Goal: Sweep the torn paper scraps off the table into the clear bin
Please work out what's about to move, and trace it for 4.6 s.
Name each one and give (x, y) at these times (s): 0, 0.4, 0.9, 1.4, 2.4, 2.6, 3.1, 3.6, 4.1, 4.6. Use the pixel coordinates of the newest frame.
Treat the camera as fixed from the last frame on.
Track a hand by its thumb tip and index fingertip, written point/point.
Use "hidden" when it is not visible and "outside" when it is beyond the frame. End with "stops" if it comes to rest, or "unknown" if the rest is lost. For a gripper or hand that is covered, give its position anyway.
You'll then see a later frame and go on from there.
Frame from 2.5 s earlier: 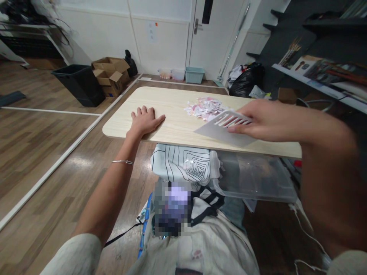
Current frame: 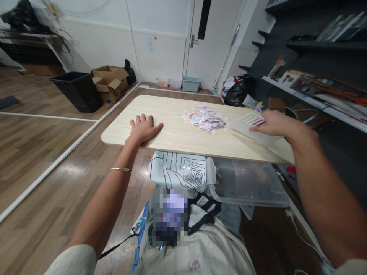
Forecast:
white slotted plastic scraper: (248, 126) (247, 137) (247, 138) (243, 149) (248, 145) (249, 144) (243, 137) (244, 134) stops
right hand: (249, 126)/(257, 127) (249, 137)/(259, 144) (249, 137)/(257, 142) (248, 149)/(256, 159) unknown

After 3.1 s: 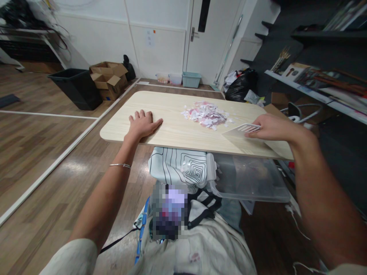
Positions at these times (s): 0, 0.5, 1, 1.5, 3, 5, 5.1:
white slotted plastic scraper: (244, 132) (245, 129) (245, 128) (245, 127) (234, 126) (225, 126) (225, 125)
left hand: (160, 119)/(151, 117) (161, 119)/(153, 117) (161, 119)/(152, 116) (161, 119)/(152, 117) (156, 193)/(160, 200) unknown
right hand: (245, 134)/(259, 136) (242, 132)/(253, 130) (235, 132)/(248, 130) (238, 133)/(246, 131) (228, 128)/(242, 130) (223, 129)/(232, 134) (225, 129)/(233, 134)

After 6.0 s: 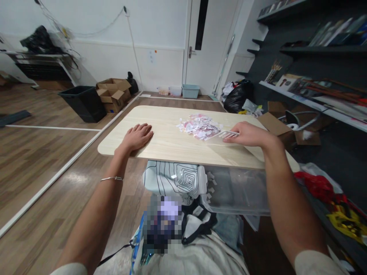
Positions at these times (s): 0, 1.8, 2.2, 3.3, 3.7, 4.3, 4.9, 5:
white slotted plastic scraper: (223, 138) (256, 137) (255, 136) (256, 136) (256, 135) (251, 136) (246, 137) (245, 138)
right hand: (216, 143)/(237, 142) (238, 132)/(252, 137) (240, 131)/(252, 136) (238, 128)/(252, 135) (241, 133)/(251, 136) unknown

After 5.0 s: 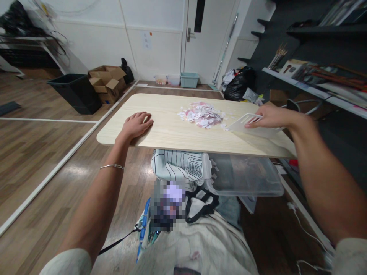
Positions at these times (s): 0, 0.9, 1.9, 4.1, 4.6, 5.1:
white slotted plastic scraper: (249, 125) (245, 131) (245, 131) (256, 136) (254, 135) (252, 134)
right hand: (239, 127)/(254, 127) (235, 134)/(256, 132) (235, 133)/(250, 131) (244, 139)/(255, 134) unknown

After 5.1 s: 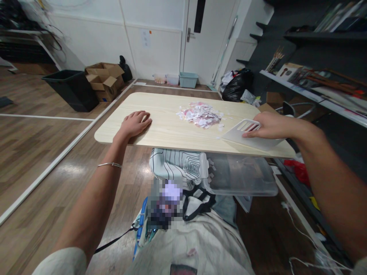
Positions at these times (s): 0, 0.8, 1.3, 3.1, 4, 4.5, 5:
white slotted plastic scraper: (248, 134) (248, 137) (236, 139) hidden (210, 146) stops
left hand: (150, 118)/(150, 116) (150, 119)/(151, 116) (150, 119)/(151, 116) (150, 119)/(151, 116) (143, 118)/(146, 121) (153, 186)/(156, 191) (155, 219)/(160, 198)
right hand: (241, 133)/(250, 136) (241, 138)/(251, 137) (227, 144)/(243, 141) unknown

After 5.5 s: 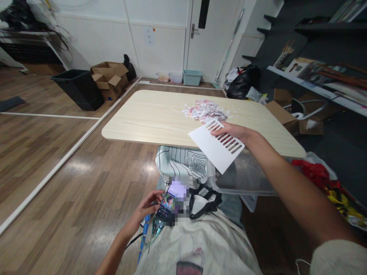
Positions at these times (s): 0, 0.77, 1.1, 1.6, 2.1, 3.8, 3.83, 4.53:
white slotted plastic scraper: (217, 144) (217, 144) (217, 144) (248, 137) hidden (282, 129) (283, 129) (273, 126)
left hand: (161, 203)/(164, 193) (173, 207)/(170, 196) (170, 201)/(170, 196) (145, 199)/(142, 200) (143, 189)/(138, 192) unknown
right hand: (208, 137)/(209, 134) (208, 137)/(210, 134) (208, 136)/(210, 134) (238, 126)/(240, 122) unknown

